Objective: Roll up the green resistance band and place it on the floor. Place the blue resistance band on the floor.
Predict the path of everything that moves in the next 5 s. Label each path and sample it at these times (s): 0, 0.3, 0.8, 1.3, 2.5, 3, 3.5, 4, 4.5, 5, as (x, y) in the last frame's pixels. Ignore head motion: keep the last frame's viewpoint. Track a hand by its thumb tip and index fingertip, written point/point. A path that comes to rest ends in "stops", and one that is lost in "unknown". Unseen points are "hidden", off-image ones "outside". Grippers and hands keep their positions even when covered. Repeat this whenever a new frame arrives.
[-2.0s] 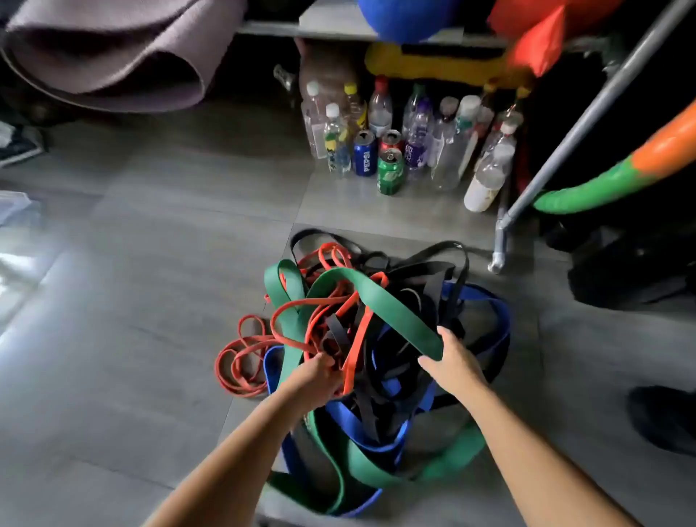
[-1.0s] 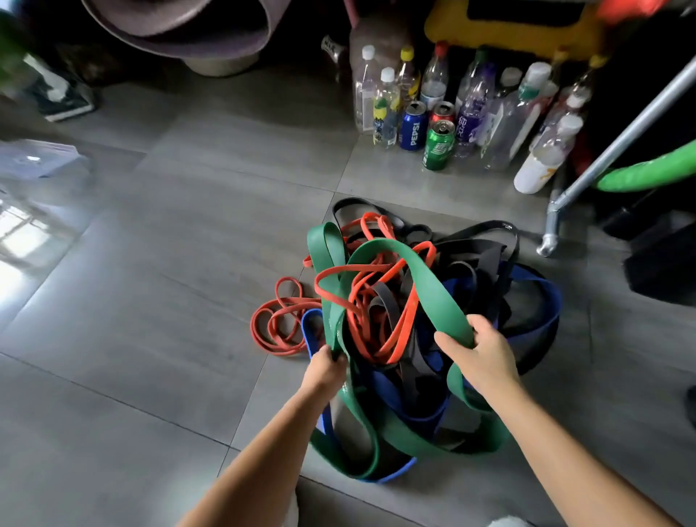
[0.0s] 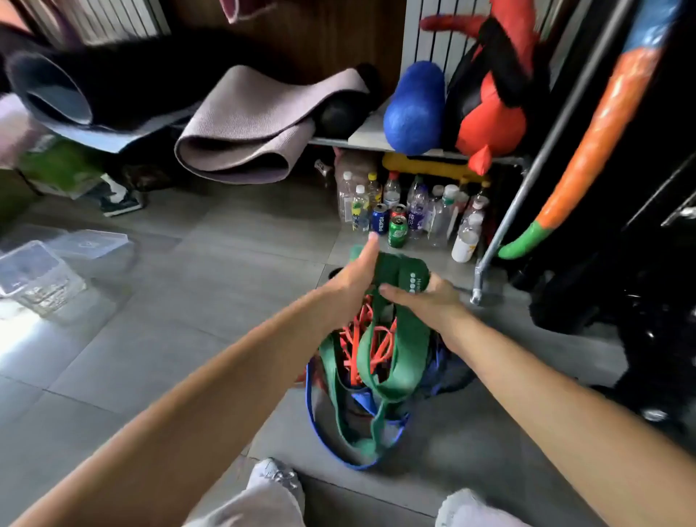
green resistance band: (400, 337) (418, 323) (511, 321) (589, 402) (530, 420) stops
blue resistance band: (368, 404) (368, 404) (368, 404) (368, 404) (406, 382) (443, 364) (451, 282) (344, 346) (207, 325) (209, 338)
left hand: (369, 235)/(394, 271) (419, 213)/(433, 263) (542, 262)/(500, 298) (404, 341)/(408, 354) (380, 417)/(384, 401) (449, 355)/(426, 332) (510, 283)/(445, 207) (389, 255)/(357, 248) (224, 277)/(210, 270) (224, 322)/(201, 295)
right hand: (375, 287)/(391, 281) (409, 249)/(401, 257) (567, 245)/(596, 216) (615, 372)/(653, 363) (409, 411)/(416, 421) (446, 315)/(466, 326) (497, 174)/(471, 168) (455, 287)/(473, 327) (390, 311)/(402, 328) (402, 336)/(416, 333)

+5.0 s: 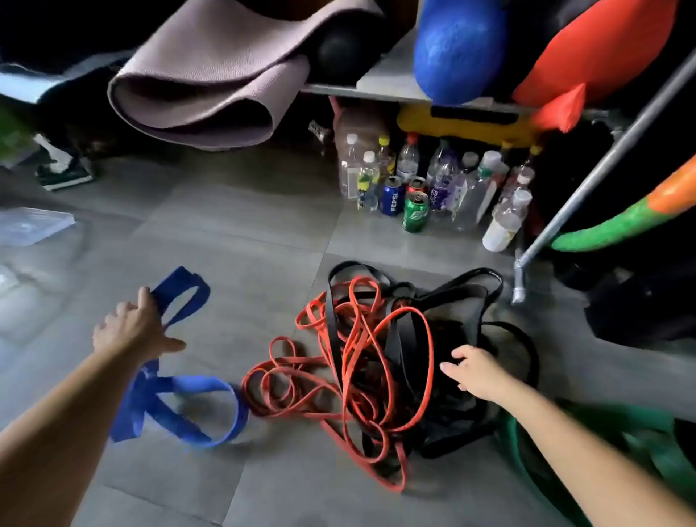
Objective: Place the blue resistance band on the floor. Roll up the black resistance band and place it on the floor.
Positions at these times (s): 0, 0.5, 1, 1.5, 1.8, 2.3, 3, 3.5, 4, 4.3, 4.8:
blue resistance band: (163, 369) (188, 369) (178, 373) stops
bunch of orange-red resistance bands: (353, 369) (353, 369) (353, 369) (352, 356) (353, 359) (347, 351) (351, 361) (371, 361) (358, 361) (350, 357) (341, 360)
bunch of black resistance bands: (446, 364) (446, 364) (446, 364) (446, 355) (452, 354) (446, 350) (451, 352) (455, 358) (445, 366) (438, 364) (437, 349)
left hand: (183, 348)/(148, 309) (229, 440)/(222, 417) (176, 440)/(179, 428) (336, 372)/(346, 381) (337, 382)/(346, 392) (311, 382)/(314, 386) (423, 401)/(423, 371) (455, 370)/(469, 369) (419, 395)/(403, 360) (344, 374)/(349, 374) (364, 395)/(359, 356)
right hand: (436, 366)/(452, 358) (411, 389)/(425, 365) (413, 367)/(433, 341) (353, 362)/(373, 354) (354, 366)/(370, 365) (351, 296)/(359, 316) (437, 375)/(444, 390) (437, 371)/(452, 361) (454, 358)/(451, 367) (453, 358)/(458, 376) (393, 366)/(453, 365)

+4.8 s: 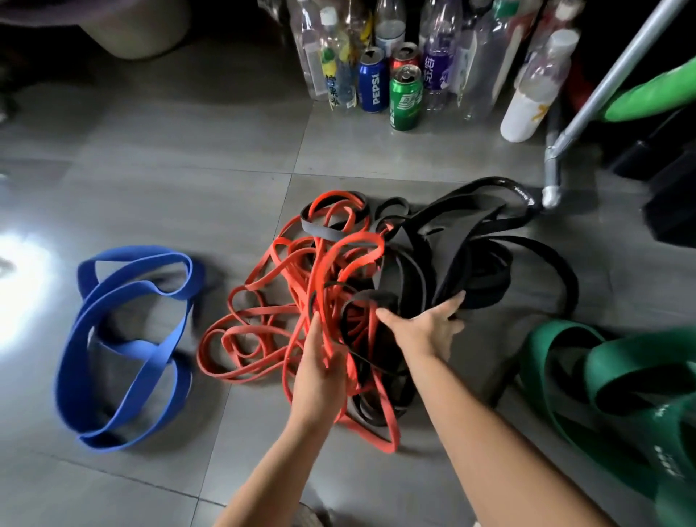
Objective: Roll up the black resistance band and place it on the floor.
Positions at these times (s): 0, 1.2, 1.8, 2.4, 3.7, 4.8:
green resistance band: (625, 407) (625, 407) (625, 407) (625, 407) outside outside
bunch of orange-red resistance bands: (304, 310) hidden hidden hidden hidden (278, 358)
bunch of black resistance bands: (440, 277) hidden hidden outside (472, 355) (510, 348)

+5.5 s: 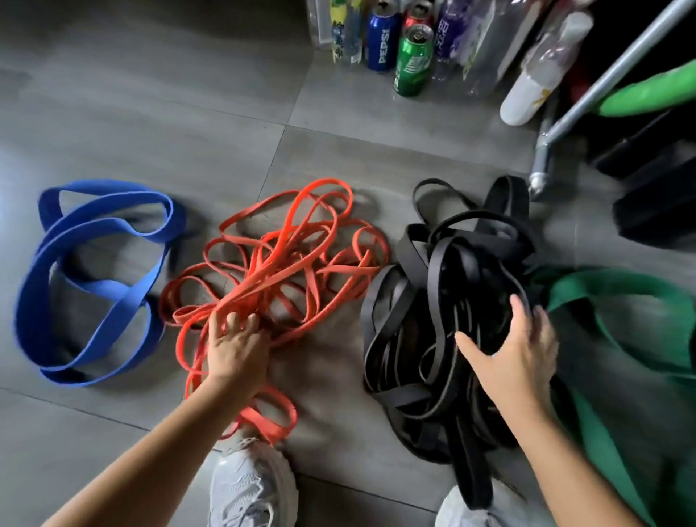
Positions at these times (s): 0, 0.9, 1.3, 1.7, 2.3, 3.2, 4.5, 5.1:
bunch of black resistance bands: (457, 326) (496, 339) (478, 454) stops
left hand: (262, 356)/(265, 338) (492, 393)/(457, 372) unknown
right hand: (457, 341)/(507, 303) (475, 402)/(500, 293) unknown

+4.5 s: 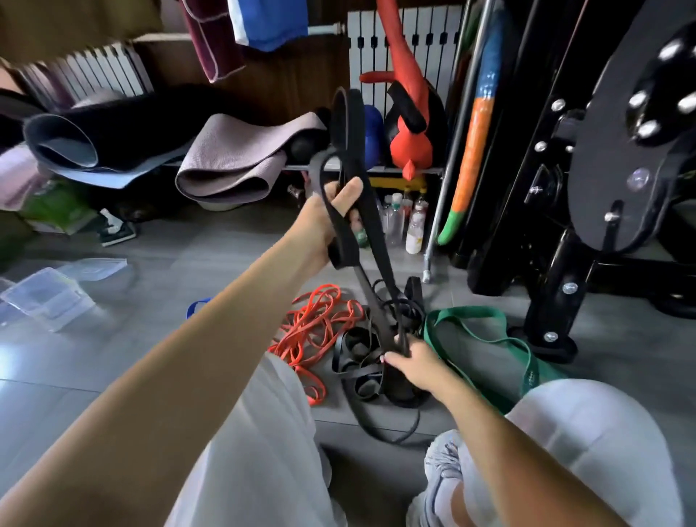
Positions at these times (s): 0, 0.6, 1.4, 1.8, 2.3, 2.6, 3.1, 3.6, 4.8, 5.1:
bunch of black resistance bands: (375, 353) (375, 353) (375, 353) (375, 353) (390, 332) (390, 345) (393, 294) (389, 327) stops
black resistance band: (353, 217) (373, 247) (365, 292) (364, 303) (350, 345) (314, 305) (342, 328) (368, 321) (410, 259) (406, 293)
left hand: (358, 182)/(358, 198) (348, 232)/(344, 239) (347, 274)/(343, 268) (329, 257)/(326, 261) (336, 333)/(338, 329) (304, 307)/(307, 302) (333, 332)/(334, 322) (361, 321)/(361, 304) (398, 244)/(405, 232) (391, 288)/(400, 248)
right hand: (379, 356)/(386, 354) (408, 220)/(398, 207) (409, 273)/(399, 265) (381, 320)/(390, 312) (417, 349)/(417, 362) (405, 357)/(406, 391) (400, 318)/(402, 321) (394, 315)/(405, 327) (407, 265)/(407, 251) (402, 294)/(401, 288)

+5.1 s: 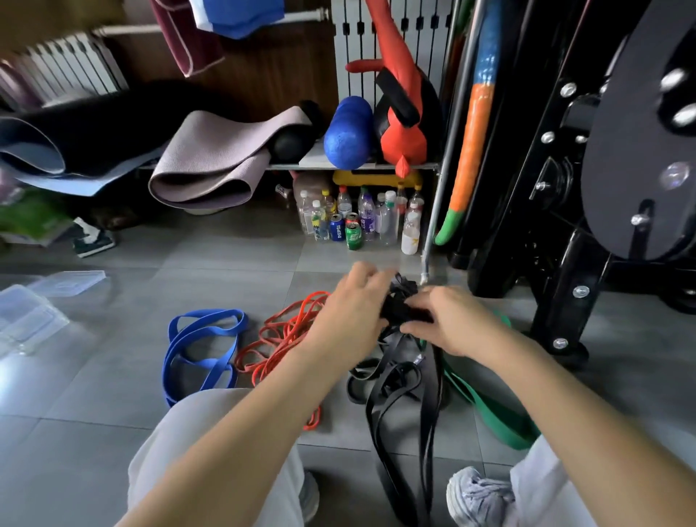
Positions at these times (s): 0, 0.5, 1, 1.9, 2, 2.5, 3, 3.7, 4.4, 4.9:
black resistance band: (402, 321) (395, 310) (383, 286) (371, 315) (369, 310) (377, 326) (368, 286) (371, 311) (371, 316) (367, 293)
left hand: (385, 316)/(394, 267) (391, 316)/(390, 303) (374, 286)/(380, 272) (365, 319)/(368, 300) (365, 315)/(370, 292) (379, 332)/(382, 303) (351, 283)/(360, 270) (362, 308)/(365, 288) (362, 320)/(364, 300) (356, 298)/(359, 279)
right hand: (398, 322)/(396, 313) (392, 319)/(394, 295) (388, 300)/(386, 278) (378, 327)/(377, 305) (378, 325)/(378, 302) (375, 333)/(371, 319) (375, 306)/(375, 281) (380, 329)/(376, 306) (370, 330)/(366, 310) (377, 314)/(377, 285)

